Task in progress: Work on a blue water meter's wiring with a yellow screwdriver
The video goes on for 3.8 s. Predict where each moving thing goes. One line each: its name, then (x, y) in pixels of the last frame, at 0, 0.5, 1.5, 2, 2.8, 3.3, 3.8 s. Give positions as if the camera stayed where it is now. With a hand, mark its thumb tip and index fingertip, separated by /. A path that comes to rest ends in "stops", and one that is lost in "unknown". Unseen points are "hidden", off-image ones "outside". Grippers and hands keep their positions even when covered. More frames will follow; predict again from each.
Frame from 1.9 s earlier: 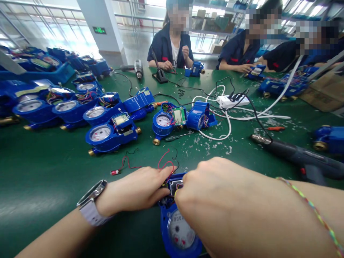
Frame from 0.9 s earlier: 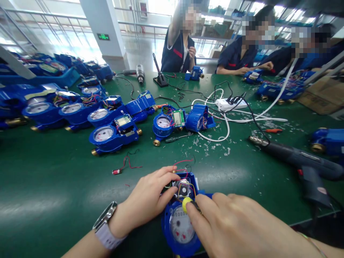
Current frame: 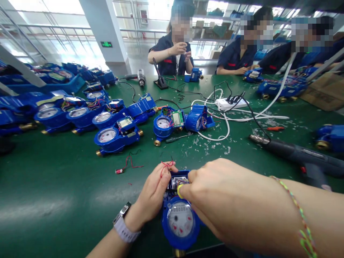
blue water meter with open wiring compartment: (179, 208) (180, 202) (174, 199) (167, 204) (164, 203) (163, 196) (169, 194)
yellow and black screwdriver: (181, 191) (185, 195) (186, 197) (187, 198) (223, 164) hidden hidden
left hand: (169, 171)/(174, 181) (152, 162)/(154, 181) (159, 191)/(158, 184) (162, 172)/(161, 177) (162, 174)/(162, 173) (168, 171)/(171, 174) (168, 181)/(176, 173)

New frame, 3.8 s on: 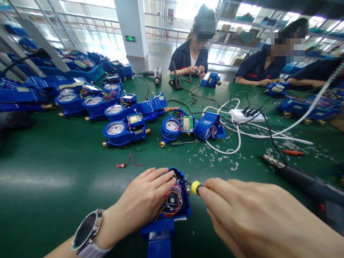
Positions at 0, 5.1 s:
blue water meter with open wiring compartment: (167, 204) (177, 208)
left hand: (168, 189)/(177, 182) (170, 207)/(179, 186)

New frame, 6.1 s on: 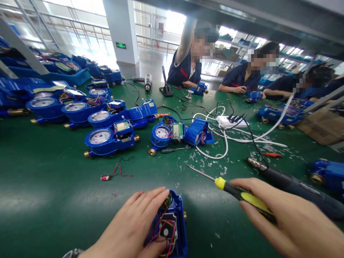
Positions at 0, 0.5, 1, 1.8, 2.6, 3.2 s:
blue water meter with open wiring compartment: (166, 228) (151, 234) (149, 232) (152, 228) (153, 231) (152, 234)
left hand: (155, 229)/(168, 194) (140, 231)/(155, 194) (143, 239)/(154, 198) (143, 237)/(152, 199) (140, 231)/(150, 201) (139, 234)/(149, 203)
right hand: (239, 199)/(228, 186) (182, 209)/(168, 204) (159, 209)/(158, 206) (172, 202)/(165, 201) (177, 205)/(171, 204) (173, 208)/(172, 206)

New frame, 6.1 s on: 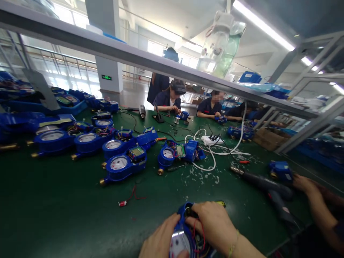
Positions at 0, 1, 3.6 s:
blue water meter with open wiring compartment: (188, 238) (187, 238) (195, 242)
right hand: (189, 218)/(195, 218) (186, 219)/(190, 213) (204, 228)/(198, 218)

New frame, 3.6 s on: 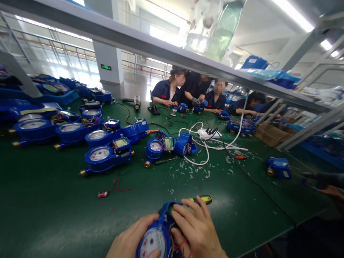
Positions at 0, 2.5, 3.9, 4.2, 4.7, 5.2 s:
blue water meter with open wiring compartment: (161, 240) (180, 248) (185, 229) (186, 225) (186, 229) (186, 223)
yellow and black screwdriver: (198, 201) hidden (223, 239) (221, 210) (232, 254) (248, 248)

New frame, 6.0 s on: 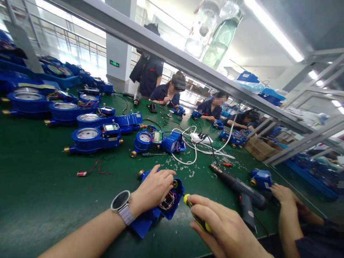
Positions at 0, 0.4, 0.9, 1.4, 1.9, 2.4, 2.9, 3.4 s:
blue water meter with open wiring compartment: (159, 203) (159, 201) (158, 202) (156, 201) (157, 203) (162, 197) (166, 191) (163, 194)
yellow and black screwdriver: (193, 208) (194, 205) (193, 205) (187, 203) (188, 199) (190, 199) (215, 213) (210, 194)
left hand: (172, 184)/(173, 185) (170, 185)/(169, 189) (170, 187)/(168, 190) (166, 188)/(167, 191) (172, 193)/(172, 183) (172, 191)/(178, 179) (170, 181)/(178, 168) (164, 183)/(164, 171)
right hand: (197, 221)/(191, 216) (208, 223)/(194, 219) (206, 220)/(194, 215) (196, 222)/(185, 205) (190, 219)/(185, 211) (196, 217)/(185, 204) (219, 225)/(208, 218) (190, 192)/(190, 182)

